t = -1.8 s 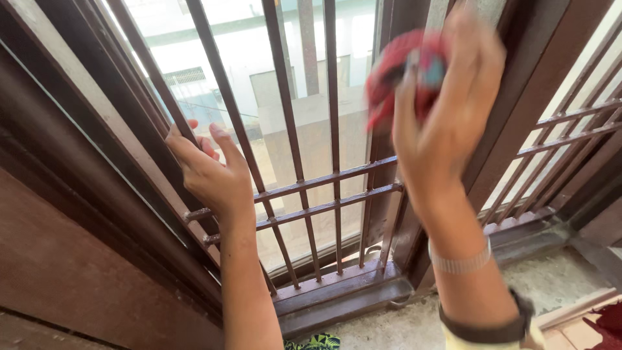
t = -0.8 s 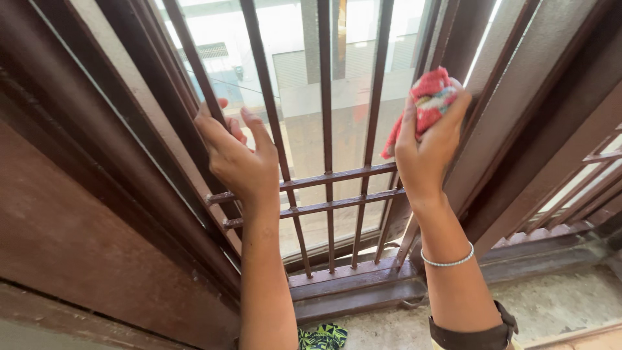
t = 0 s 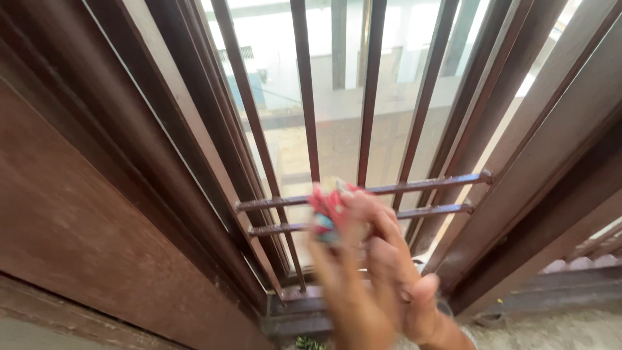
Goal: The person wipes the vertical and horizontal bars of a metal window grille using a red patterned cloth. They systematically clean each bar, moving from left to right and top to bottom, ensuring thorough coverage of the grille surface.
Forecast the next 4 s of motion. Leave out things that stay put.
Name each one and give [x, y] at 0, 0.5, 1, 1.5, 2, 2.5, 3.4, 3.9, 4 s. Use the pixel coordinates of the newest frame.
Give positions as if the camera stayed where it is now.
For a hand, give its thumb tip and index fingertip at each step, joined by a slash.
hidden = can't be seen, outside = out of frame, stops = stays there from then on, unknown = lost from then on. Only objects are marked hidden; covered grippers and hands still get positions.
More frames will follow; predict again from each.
red patterned cloth: [332, 210] [250, 57] [267, 129] [277, 162] [329, 72] [331, 91] [398, 153] [372, 143] [372, 155]
left hand: [363, 241]/[321, 205] [270, 45]/[228, 32] [283, 124]/[246, 105] [299, 167]/[254, 144] [351, 68]/[298, 47] [338, 84]/[297, 55] [430, 150]/[365, 134] [388, 144]/[360, 128] [386, 160]/[358, 146]
right hand: [455, 278]/[390, 190] [406, 126]/[477, 95] [415, 137]/[514, 90] [417, 140]/[521, 91] [415, 142]/[524, 92] [417, 140]/[527, 90] [464, 127]/[504, 88] [486, 108]/[465, 112] [487, 109]/[464, 115]

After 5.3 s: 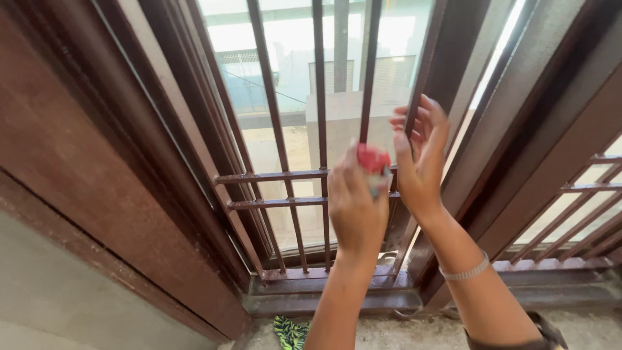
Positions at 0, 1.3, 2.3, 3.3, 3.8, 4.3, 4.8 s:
red patterned cloth: [372, 165] [419, 84] [411, 144] [228, 91] [247, 130] [254, 139] [247, 141]
left hand: [382, 177]/[349, 144] [341, 239]/[333, 226] [336, 160]/[320, 157] [244, 86]/[211, 78] [247, 105]/[245, 119] [248, 119]/[255, 125] [255, 137]/[230, 134]
right hand: [401, 137]/[417, 105] [398, 107]/[408, 90] [394, 159]/[407, 145] [355, 126]/[431, 94] [357, 125]/[431, 94] [355, 131]/[427, 96] [361, 129]/[425, 97]

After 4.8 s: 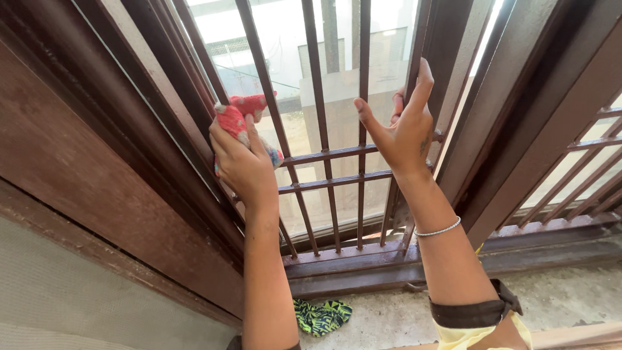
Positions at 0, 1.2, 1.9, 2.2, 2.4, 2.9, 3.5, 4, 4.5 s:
red patterned cloth: [243, 122] [243, 164] [295, 125] [298, 137] [305, 194] [338, 73] [340, 88] [341, 103] [339, 110]
left hand: [250, 118]/[225, 117] [262, 159]/[234, 167] [301, 122]/[261, 116] [297, 141]/[268, 130] [301, 191]/[273, 174] [344, 68]/[298, 52] [337, 85]/[302, 64] [337, 90]/[315, 75] [336, 111]/[306, 89]
right hand: [357, 100]/[420, 60] [356, 100]/[412, 63] [359, 99]/[419, 62] [360, 100]/[416, 62] [366, 99]/[411, 62] [379, 102]/[416, 69] [388, 97]/[413, 68] [388, 97]/[411, 69] [383, 99]/[401, 82]

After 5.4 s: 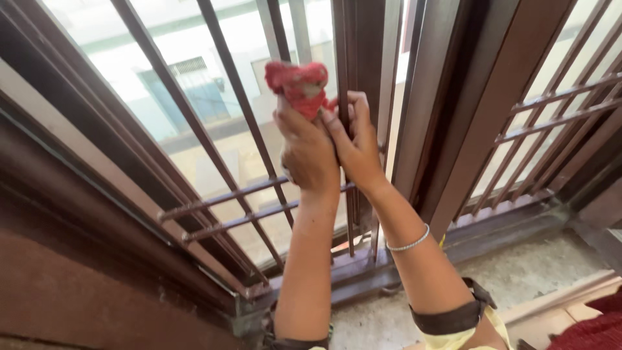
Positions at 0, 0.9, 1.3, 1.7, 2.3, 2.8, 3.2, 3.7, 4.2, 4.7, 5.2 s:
red patterned cloth: [299, 87] [305, 136] [320, 213] [437, 208] [358, 120] [360, 153] [297, 232] [124, 145] [157, 135] [161, 138] [165, 161]
left hand: [318, 107]/[282, 94] [322, 163]/[285, 136] [331, 227]/[308, 197] [359, 243]/[336, 204] [335, 240]/[328, 225] [350, 261]/[344, 249] [285, 262]/[281, 243] [164, 140]/[129, 138] [149, 114]/[160, 114] [148, 120]/[167, 128] [174, 164]/[175, 155]
right hand: [330, 115]/[334, 103] [329, 121]/[335, 105] [378, 219]/[365, 194] [402, 201]/[397, 170] [336, 109]/[347, 85] [339, 157]/[354, 132] [291, 261]/[291, 237] [310, 140]/[339, 103] [324, 137]/[353, 95] stops

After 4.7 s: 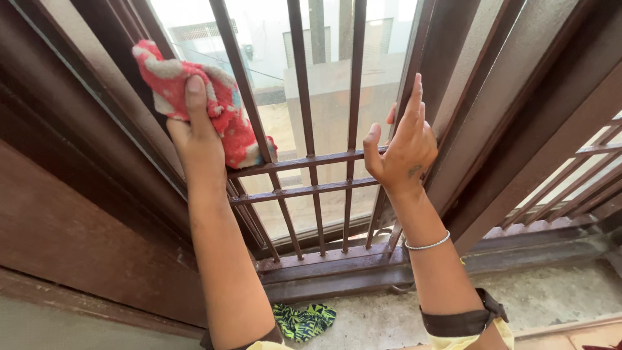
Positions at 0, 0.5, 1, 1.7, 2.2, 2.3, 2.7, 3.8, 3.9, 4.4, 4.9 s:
red patterned cloth: [204, 102] [204, 128] [224, 47] [239, 58] [248, 83] [248, 86] [266, 135] [323, 127] [323, 131] [310, 167] [374, 263]
left hand: [194, 81]/[211, 92] [214, 132]/[215, 122] [262, 41]/[217, 23] [247, 38]/[253, 38] [256, 70]/[260, 72] [255, 75]/[258, 75] [267, 132]/[244, 115] [323, 114]/[308, 109] [325, 132]/[294, 112] [311, 204]/[290, 162] [348, 259]/[313, 220]
right hand: [380, 122]/[422, 77] [382, 122]/[424, 76] [357, 128]/[420, 84] [349, 135]/[422, 82] [352, 133]/[421, 81] [351, 133]/[420, 82] [350, 135]/[422, 81] [383, 130]/[425, 87] [382, 130]/[424, 87] [380, 143]/[415, 96] [414, 252]/[377, 247]

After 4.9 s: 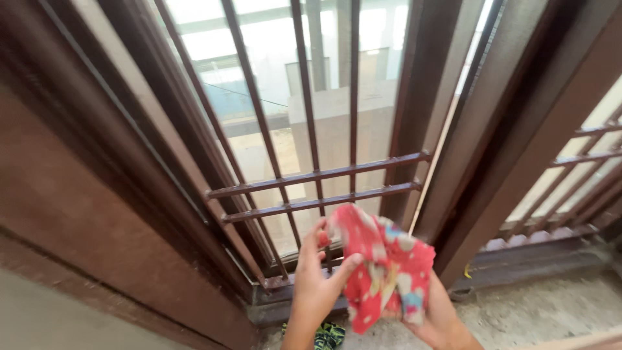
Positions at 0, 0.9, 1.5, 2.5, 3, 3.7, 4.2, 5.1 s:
red patterned cloth: [381, 264] [374, 98] [377, 145] [389, 136] [387, 178] [238, 221] [243, 128] [254, 171]
left hand: [357, 260]/[324, 226] [297, 131]/[271, 125] [292, 134]/[269, 124] [294, 141]/[268, 127] [292, 141]/[267, 127] [259, 224]/[232, 208] [249, 119]/[226, 119] [260, 176]/[223, 158]
right hand: [417, 254]/[383, 250] [354, 106]/[364, 94] [357, 156]/[363, 147] [389, 116]/[401, 107] [397, 176]/[398, 155] [348, 230]/[364, 172] [357, 142]/[425, 102] [355, 141]/[418, 104]

